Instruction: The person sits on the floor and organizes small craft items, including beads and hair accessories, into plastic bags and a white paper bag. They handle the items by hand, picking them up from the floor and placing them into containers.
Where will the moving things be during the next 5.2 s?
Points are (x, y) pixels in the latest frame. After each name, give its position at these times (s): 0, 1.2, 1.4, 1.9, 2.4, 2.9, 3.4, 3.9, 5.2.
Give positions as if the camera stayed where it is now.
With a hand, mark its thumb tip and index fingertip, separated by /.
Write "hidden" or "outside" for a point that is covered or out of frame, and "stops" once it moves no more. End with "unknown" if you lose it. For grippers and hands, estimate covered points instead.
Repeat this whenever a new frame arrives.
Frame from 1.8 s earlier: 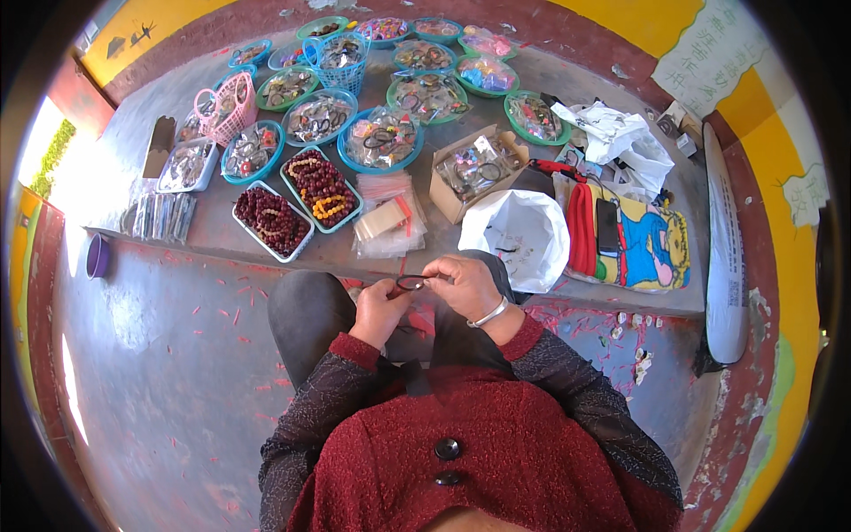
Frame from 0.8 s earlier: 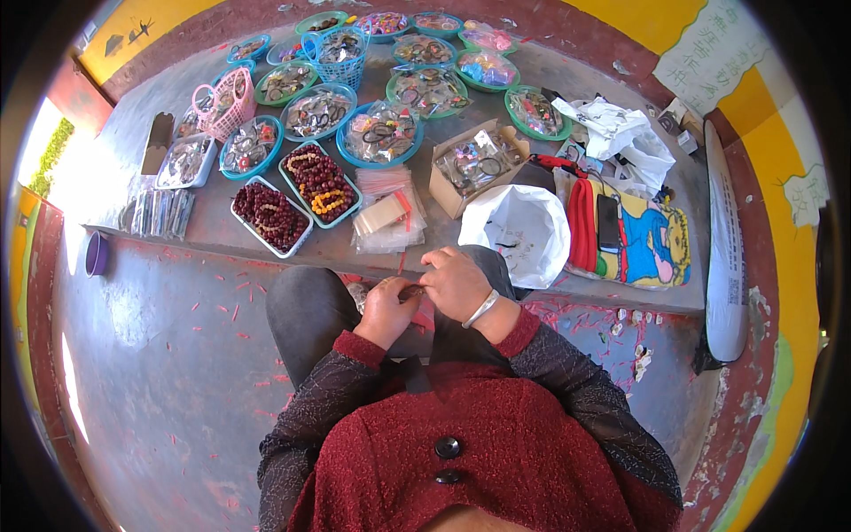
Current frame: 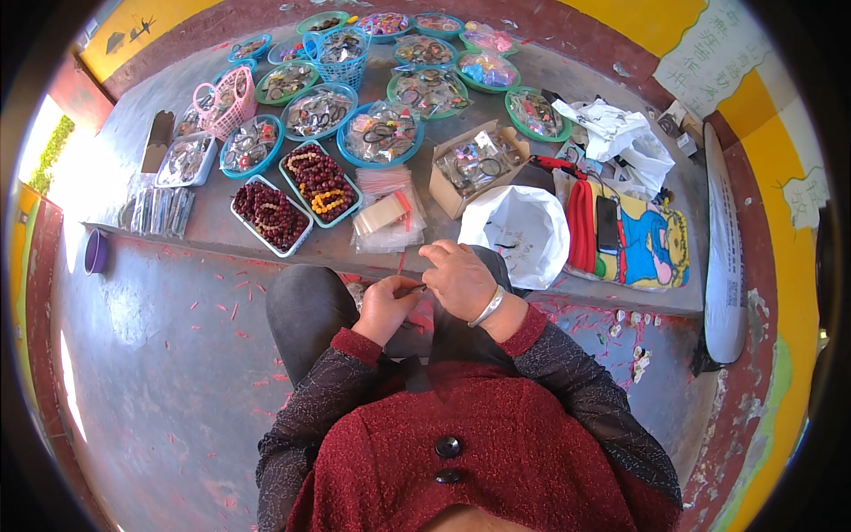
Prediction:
small clear plastic bag: (416, 314) (414, 314) (414, 311) (416, 307) (415, 317) (415, 320) (417, 313) (418, 310) (412, 290)
left hand: (421, 296)/(418, 286) (409, 282)/(416, 282) (405, 276)/(415, 276) (409, 277)/(419, 275) (408, 278)/(410, 271) (415, 281)/(416, 272) (405, 273)/(412, 271) (404, 276)/(409, 274) (394, 264)/(402, 260)
right hand: (431, 285)/(432, 280) (424, 289)/(420, 284) (425, 286)/(419, 277) (425, 289)/(429, 276) (420, 293)/(425, 285) (426, 285)/(426, 277) (421, 293)/(420, 280) (417, 295)/(420, 285) (433, 264)/(431, 265)

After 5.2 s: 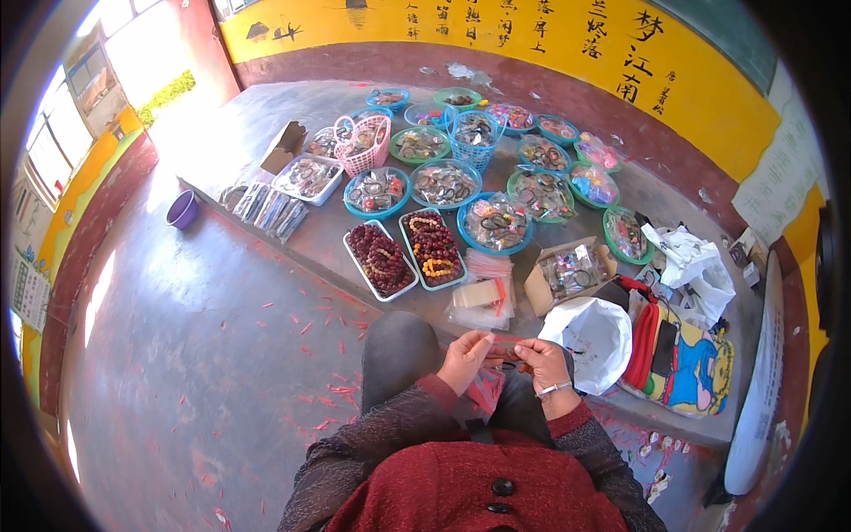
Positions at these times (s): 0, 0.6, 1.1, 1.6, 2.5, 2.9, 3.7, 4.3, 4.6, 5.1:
small clear plastic bag: (495, 364) (496, 370) (494, 372) (497, 365) (492, 383) (490, 390) (495, 388) (496, 370) (498, 373) (503, 371)
thin red adhesive backing strip: (501, 348) (504, 352) (500, 358) (505, 346) hidden hidden hidden (592, 377) hidden hidden
left hand: (488, 338)/(495, 337) (495, 345)/(499, 343) (490, 342)/(498, 344) (491, 346)/(500, 348) (496, 361)/(504, 357) (495, 368)/(502, 365) (498, 367)/(504, 360) (487, 348)/(496, 346) stops
right hand: (519, 348)/(516, 348) (517, 354)/(515, 353) (517, 352)/(513, 352) (523, 344)/(519, 342) (510, 358)/(512, 356) (506, 368)/(508, 367) (515, 358)/(518, 359) (603, 369)/(601, 368) (640, 445)/(642, 447) (529, 369)/(529, 353)

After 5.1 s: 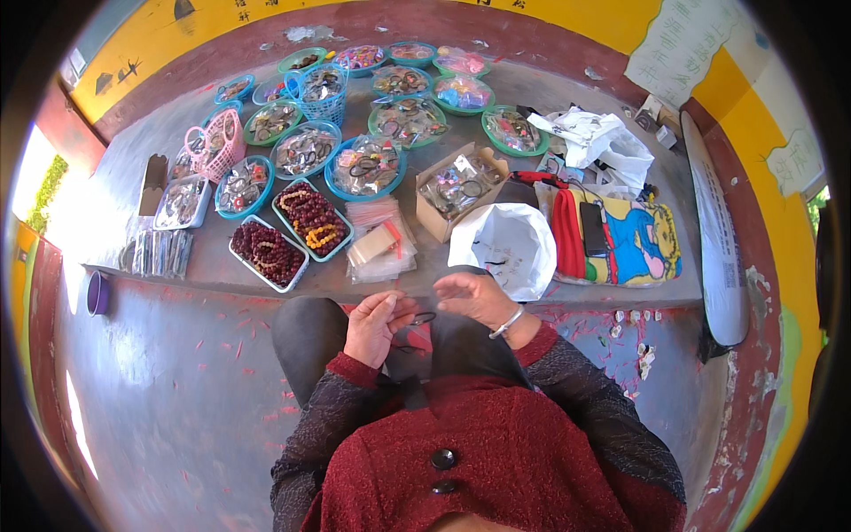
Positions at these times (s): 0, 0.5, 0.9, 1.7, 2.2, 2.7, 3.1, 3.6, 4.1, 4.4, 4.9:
black hair tie with small charm: (422, 318) (426, 326) (429, 324) (424, 320) (420, 329) (456, 213) (441, 196) stops
small clear plastic bag: (418, 317) (421, 323) (423, 323) (420, 322) (417, 327) (457, 208) (444, 194) stops
thin black knotted hair tie: (495, 262) (495, 262) (495, 262) (495, 262) (495, 262) hidden hidden hidden hidden (491, 246) (401, 309)
left hand: (388, 299)/(399, 294) (402, 307)/(411, 300) (396, 306)/(407, 296) (407, 309)/(409, 303) (402, 312)/(408, 311) (383, 298)/(392, 299) (389, 301)/(396, 303) (400, 309)/(406, 312) (409, 310)/(414, 312) (402, 292)/(420, 295) (389, 291)/(399, 305)
right hand: (441, 306)/(436, 288) (432, 304)/(423, 296) (440, 303)/(425, 303) (422, 308)/(421, 307) (428, 309)/(425, 307) (475, 189)/(472, 189) (506, 217)/(504, 218) (492, 264)/(491, 263) (476, 247)/(473, 245) (488, 254)/(486, 250) (484, 287)/(487, 278)

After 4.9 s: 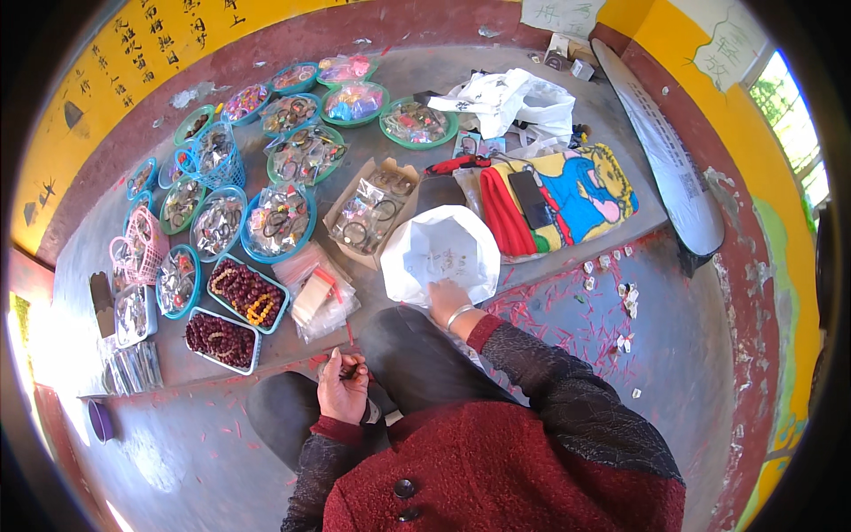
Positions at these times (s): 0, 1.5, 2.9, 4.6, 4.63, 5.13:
white open bag with rolled rim: (440, 257) (649, 272) (479, 263) (413, 313) (413, 313) (304, 226)
thin black knotted hair tie: (348, 372) (358, 376) (406, 364) (375, 336) (373, 336) (319, 276)
left hand: (334, 354)/(349, 364) (345, 355)/(354, 365) (394, 347)/(409, 348) (326, 341)/(317, 314) (322, 339)/(314, 312) (262, 288)/(273, 270)
right hand: (434, 301)/(434, 291) (671, 309)/(665, 288) (488, 343)/(489, 337) (508, 256)/(504, 240) (502, 261)/(500, 240) (519, 327)/(518, 311)

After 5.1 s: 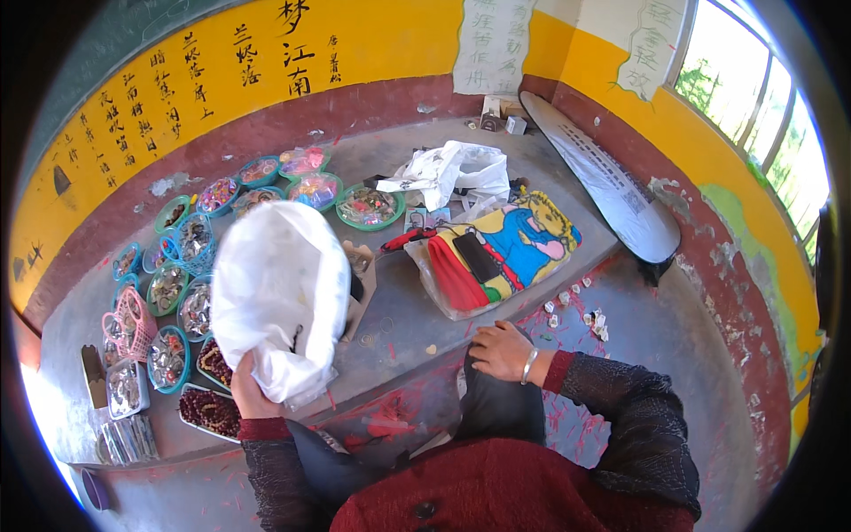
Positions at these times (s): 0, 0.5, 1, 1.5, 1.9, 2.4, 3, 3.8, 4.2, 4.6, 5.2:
white open bag with rolled rim: (281, 299) (269, 293) (301, 303) (311, 264) (297, 188) (388, 104) (491, 144) (563, 127) (574, 107) (591, 158) (586, 213)
thin black knotted hair tie: (296, 338) (296, 325) (296, 309) (296, 290) (308, 228) (389, 134) (488, 171) (576, 148) (588, 124) (616, 181) (610, 224)
left hand: (250, 350)/(258, 336) (286, 322)/(286, 321) (298, 331)/(276, 329) (257, 292)/(243, 296) (296, 237)/(234, 238) (331, 113)/(352, 121) (450, 142)/(460, 156) (556, 123)/(558, 130) (581, 111)/(577, 116) (637, 185)/(621, 191) (630, 236)/(613, 242)
right hand: (477, 365)/(474, 352) (495, 377)/(490, 372) (498, 381)/(498, 377) (569, 462)/(570, 466) (672, 443)/(669, 451) (636, 457)/(632, 459) (610, 523)/(603, 531) (701, 343)/(695, 348) (708, 340)/(705, 347) (688, 229)/(687, 233) (619, 170)/(611, 173)

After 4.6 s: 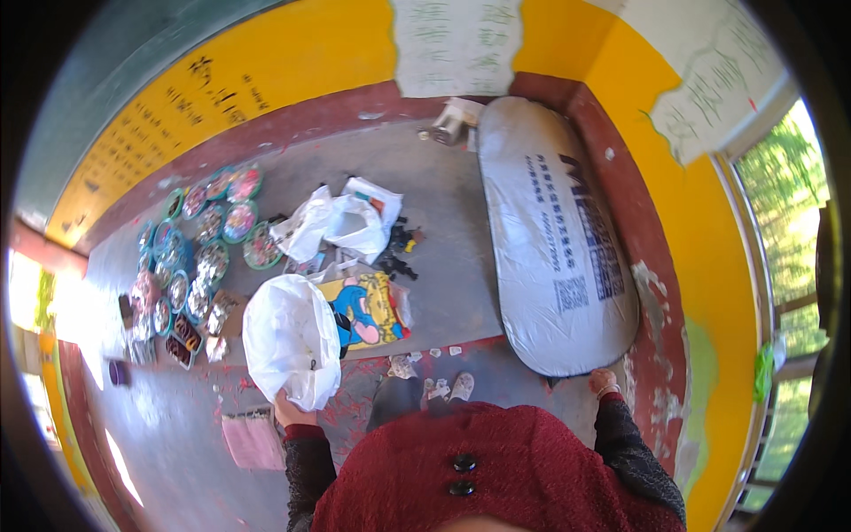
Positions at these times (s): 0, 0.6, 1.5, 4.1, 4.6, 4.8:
white open bag with rolled rim: (291, 339) (303, 362) hidden hidden (421, 354) (412, 349)
thin black knotted hair tie: (312, 363) (319, 379) hidden hidden (422, 362) (411, 358)
white bag with black characters: (303, 226) (303, 226) (307, 223) (524, 128) stops
white tote bag with colorful squares: (362, 219) (362, 219) (362, 219) (388, 212) (530, 133) (595, 128)
left hand: (289, 388)/(291, 379) (297, 403)/(300, 394) unknown
right hand: (591, 378)/(589, 381) (449, 305)/(449, 298) (336, 226)/(327, 209) (421, 204)/(426, 201) (560, 150)/(566, 150) (602, 173)/(610, 170)

